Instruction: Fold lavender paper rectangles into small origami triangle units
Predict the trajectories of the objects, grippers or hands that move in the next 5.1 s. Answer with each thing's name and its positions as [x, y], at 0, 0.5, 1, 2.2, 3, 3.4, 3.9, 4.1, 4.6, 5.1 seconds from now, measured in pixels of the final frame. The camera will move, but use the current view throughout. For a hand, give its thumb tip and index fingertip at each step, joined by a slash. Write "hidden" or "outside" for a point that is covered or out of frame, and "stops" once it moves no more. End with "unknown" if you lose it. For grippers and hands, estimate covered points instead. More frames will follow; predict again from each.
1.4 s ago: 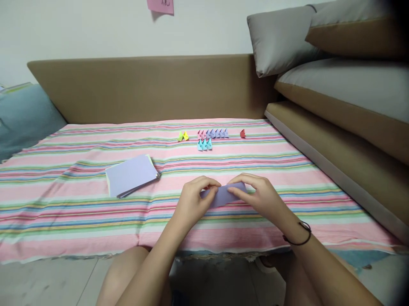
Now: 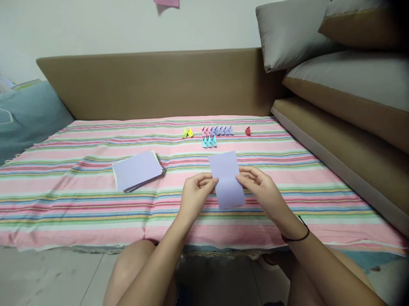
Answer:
lavender paper sheet: [227, 180] [231, 184] [237, 191] [238, 193] [235, 179] [230, 175] [231, 171] [235, 183] [231, 178] [227, 172]
left hand: [221, 178]/[221, 179] [225, 178]/[228, 178] [233, 189]/[230, 173] [236, 184]/[228, 171] [213, 174]/[204, 162] [212, 172]/[207, 168] [208, 173]/[209, 170] [208, 173]/[210, 171] [206, 172]/[207, 169] [208, 175]/[206, 167]
right hand: [236, 176]/[236, 172] [238, 176]/[238, 171] [230, 185]/[222, 181] [234, 179]/[238, 185] [256, 167]/[260, 158] [251, 172]/[258, 150] [252, 170]/[250, 168] [254, 171]/[251, 168] [252, 169]/[250, 165] [249, 175]/[249, 169]

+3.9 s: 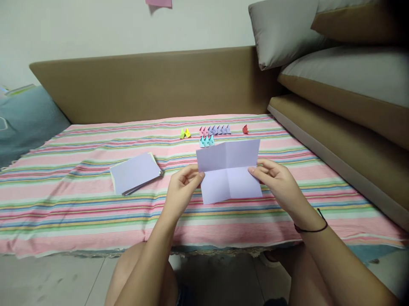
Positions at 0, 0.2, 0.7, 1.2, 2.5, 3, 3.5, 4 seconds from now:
lavender paper sheet: [229, 171] [232, 183] [229, 177] [225, 172] [228, 196] [227, 203] [224, 199] [225, 203]
left hand: [206, 173]/[207, 171] [205, 174]/[207, 171] [204, 172]/[205, 170] [206, 176]/[203, 167] [223, 186]/[222, 187] [223, 190]/[227, 192] [215, 186]/[218, 192] [218, 191]/[221, 196]
right hand: [249, 169]/[247, 167] [252, 169]/[248, 166] [249, 168]/[247, 163] [246, 173]/[247, 167] [236, 179]/[233, 180] [228, 188]/[227, 191] [248, 177]/[246, 181] [230, 190]/[230, 192]

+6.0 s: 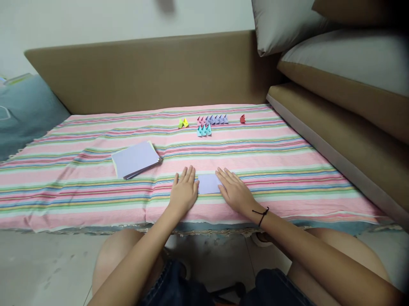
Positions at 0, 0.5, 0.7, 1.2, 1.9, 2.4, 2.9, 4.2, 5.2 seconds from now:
lavender paper sheet: [208, 184] [216, 181] [213, 183] [215, 182] [226, 182] [221, 179] [218, 187] [216, 182] [220, 171]
left hand: [197, 180]/[195, 169] [219, 187]/[220, 178] [206, 187]/[206, 177] [215, 189]/[215, 178] [223, 192]/[221, 180] [218, 192]/[222, 185] [218, 205]/[221, 199] [209, 188]/[208, 194] [209, 179]/[206, 184]
right hand: [220, 186]/[215, 172] [221, 185]/[216, 172] [219, 186]/[215, 172] [219, 186]/[214, 173] [234, 178]/[232, 166] [231, 184]/[242, 190] [235, 196]/[225, 193] [218, 188]/[223, 194] [229, 163]/[226, 164]

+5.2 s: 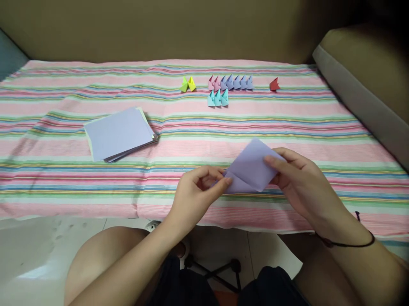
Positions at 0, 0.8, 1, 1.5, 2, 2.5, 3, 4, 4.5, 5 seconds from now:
lavender paper sheet: [251, 168] [266, 151] [270, 150] [266, 151] [265, 152] [258, 152] [251, 150] [242, 145] [249, 146] [252, 146]
left hand: [233, 179]/[226, 186] [244, 164]/[237, 164] [246, 164]/[241, 156] [246, 166]/[242, 158] [246, 166]/[244, 159] [243, 164]/[240, 163] [238, 161]/[235, 158] [231, 155]/[228, 155] [236, 156]/[233, 155] [237, 156]/[234, 155]
right hand: [269, 156]/[260, 155] [251, 167]/[249, 164] [252, 166]/[250, 163] [253, 166]/[251, 162] [251, 166]/[249, 164] [248, 167]/[244, 165] [251, 162]/[245, 164] [261, 151]/[256, 162] [252, 154]/[243, 160] [240, 164]/[233, 163]

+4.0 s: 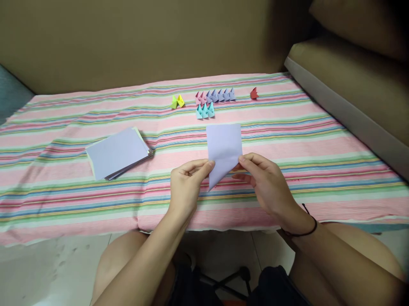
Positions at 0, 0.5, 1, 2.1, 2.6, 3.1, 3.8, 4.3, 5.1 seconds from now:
left hand: [215, 162]/[213, 162] [219, 163]/[217, 162] [220, 163]/[218, 162] [215, 159]/[214, 159] [216, 160]/[214, 160] [215, 160]/[214, 160] [217, 158]/[217, 158] [215, 156]/[216, 158] [211, 155]/[211, 155]
right hand: [240, 156]/[237, 166] [232, 160]/[227, 166] [223, 169]/[218, 169] [224, 169]/[226, 176] [230, 162]/[239, 175] [238, 156]/[245, 168] [220, 167]/[225, 184] [215, 172]/[215, 186] [208, 179]/[205, 186]

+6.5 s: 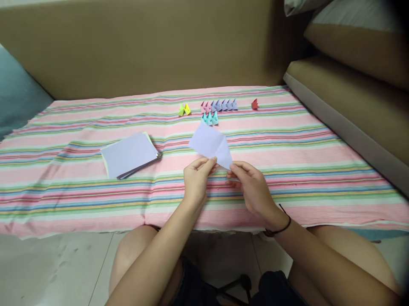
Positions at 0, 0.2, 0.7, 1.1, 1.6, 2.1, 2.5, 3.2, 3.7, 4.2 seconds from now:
lavender paper sheet: [212, 145] [211, 150] [218, 194] [220, 198] [224, 197] [233, 197] [232, 193] [247, 203] [253, 208] [267, 196]
left hand: [219, 157]/[216, 163] [223, 159]/[221, 165] [228, 176]/[226, 179] [235, 182]/[231, 187] [238, 182]/[236, 186] [221, 181]/[221, 183] [243, 178]/[237, 179] [243, 173]/[245, 176] [243, 176]/[242, 171] [240, 183]/[242, 178]
right hand: [230, 164]/[229, 166] [239, 157]/[236, 160] [240, 173]/[238, 177] [248, 177]/[246, 182] [247, 180]/[245, 184] [259, 169]/[259, 175] [258, 168]/[257, 174] [246, 188]/[244, 194] [249, 193]/[242, 196] [258, 191]/[257, 192]

